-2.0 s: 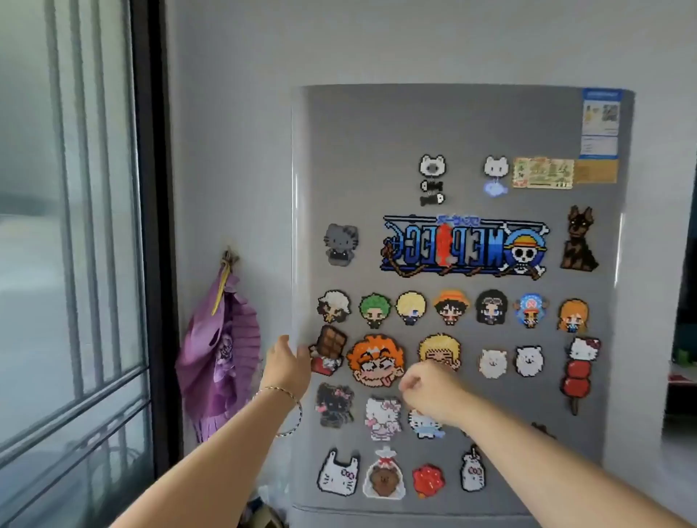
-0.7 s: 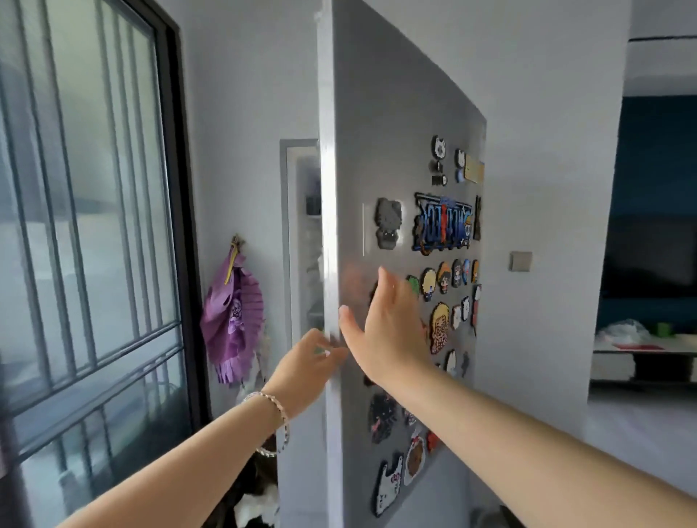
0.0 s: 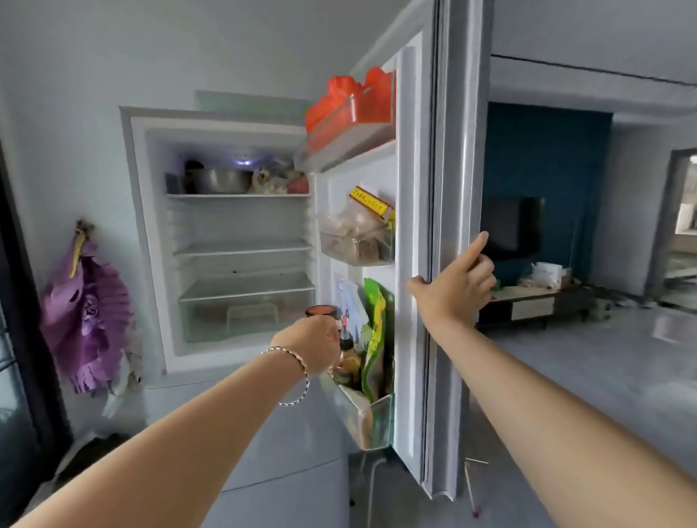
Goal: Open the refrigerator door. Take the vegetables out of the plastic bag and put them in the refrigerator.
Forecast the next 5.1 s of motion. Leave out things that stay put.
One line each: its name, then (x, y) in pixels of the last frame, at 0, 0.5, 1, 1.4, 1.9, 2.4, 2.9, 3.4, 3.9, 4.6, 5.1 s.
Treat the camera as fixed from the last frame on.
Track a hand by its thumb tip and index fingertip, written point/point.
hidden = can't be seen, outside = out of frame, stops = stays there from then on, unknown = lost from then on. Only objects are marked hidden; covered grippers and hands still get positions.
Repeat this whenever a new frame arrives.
grey refrigerator door with magnets: (387, 261) (445, 240) (475, 242) hidden hidden hidden hidden hidden hidden hidden hidden
left hand: (330, 335)/(336, 341) (425, 307)/(423, 312) (357, 342)/(353, 346) outside unknown
right hand: (414, 273)/(486, 233) (505, 260)/(549, 226) (433, 287)/(429, 279) outside unknown

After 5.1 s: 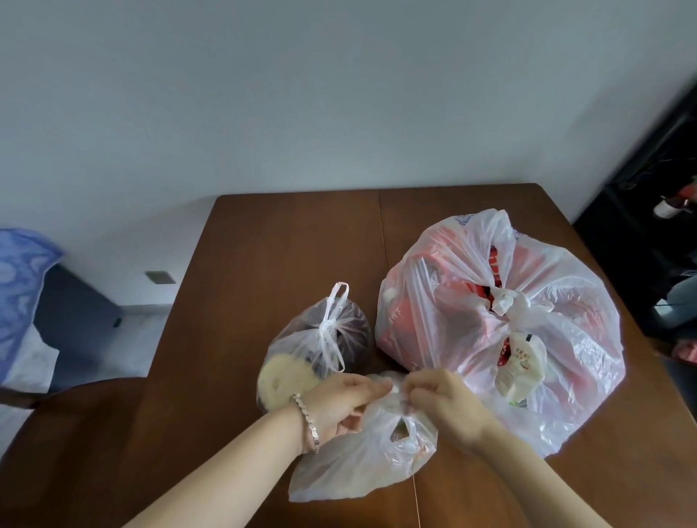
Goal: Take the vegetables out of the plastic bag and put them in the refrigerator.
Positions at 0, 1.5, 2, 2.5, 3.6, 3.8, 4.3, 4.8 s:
clear plastic bag for zucchini and carrot: (365, 449) (371, 435) (361, 451) (354, 464) (343, 426) (353, 441) (344, 434) (344, 434)
plastic-wrapped carrot: hidden (375, 438) (375, 438) (363, 455) (424, 391) (435, 398) stops
left hand: (403, 383)/(373, 406) (336, 372)/(334, 387) unknown
right hand: (403, 399)/(411, 411) (466, 321)/(454, 326) unknown

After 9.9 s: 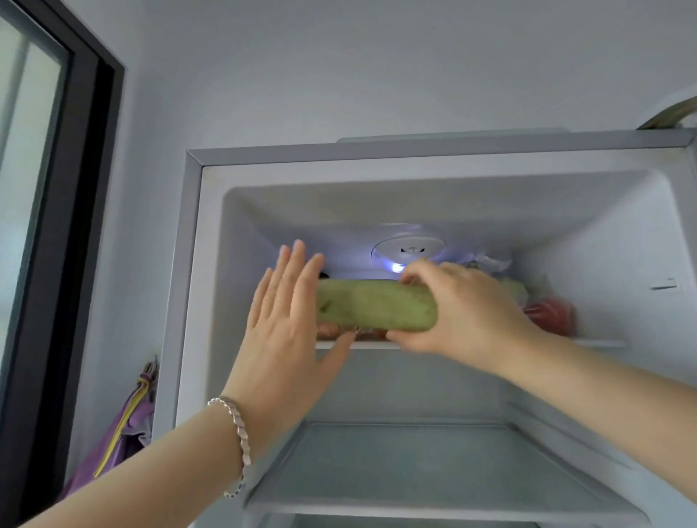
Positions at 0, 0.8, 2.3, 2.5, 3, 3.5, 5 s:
pale green zucchini: (370, 305) (324, 293) (278, 294) (275, 294) (286, 304) (286, 304) hidden
left hand: (349, 324)/(319, 257) (344, 325)/(318, 313) (271, 342)/(269, 304) (273, 349)/(270, 306) (279, 359)/(287, 347) outside unknown
right hand: (382, 330)/(393, 282) (329, 300)/(339, 270) (275, 311)/(277, 280) (282, 307)/(286, 291) (324, 277)/(318, 275) outside unknown

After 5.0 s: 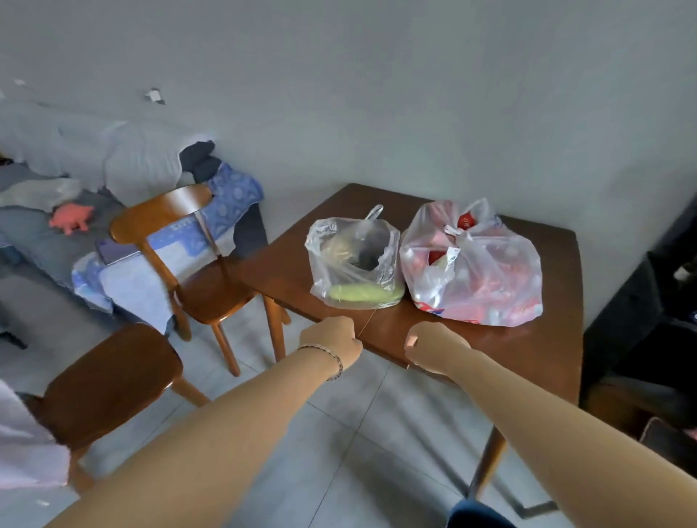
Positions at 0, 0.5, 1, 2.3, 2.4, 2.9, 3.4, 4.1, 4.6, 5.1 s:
clear plastic bag for zucchini and carrot: (354, 263) (354, 263) (356, 286) (361, 169) (367, 164) (381, 153) (375, 190) hidden hidden hidden
pale green zucchini: (363, 293) (363, 293) (368, 287) (406, 168) (411, 163) (434, 146) (462, 192) hidden hidden hidden
left hand: (352, 330)/(349, 340) (343, 243)/(343, 244) (319, 261)/(322, 257) (342, 109)/(348, 99) (347, 105)/(352, 96) (357, 114)/(354, 101) (396, 193)/(396, 189) unknown
right hand: (415, 345)/(407, 347) (374, 243)/(367, 244) (348, 292)/(346, 283) (408, 157)/(413, 158) (416, 150)/(419, 153) (445, 126)/(449, 144) (477, 173)/(478, 181) unknown

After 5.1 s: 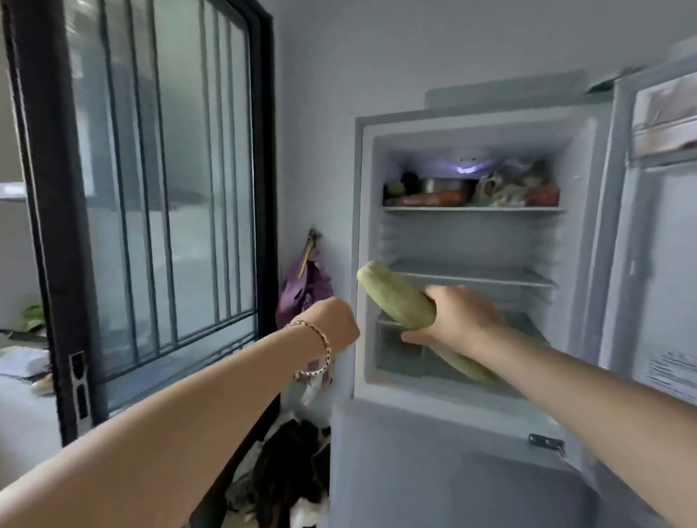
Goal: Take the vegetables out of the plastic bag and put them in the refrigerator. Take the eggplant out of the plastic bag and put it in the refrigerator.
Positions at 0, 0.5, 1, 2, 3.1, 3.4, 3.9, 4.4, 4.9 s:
pale green zucchini: (427, 321) (441, 198) (433, 180) (447, 183) (431, 191) hidden hidden hidden hidden
left hand: (350, 324)/(351, 337) (393, 216)/(398, 213) (413, 201)/(407, 196) (421, 187)/(418, 171) (330, 307)/(324, 312) (198, 407)/(193, 415) unknown
right hand: (395, 333)/(413, 307) (439, 215)/(452, 193) (425, 192)/(429, 169) (451, 186)/(454, 165) (358, 308)/(361, 312) (240, 387)/(242, 394) unknown

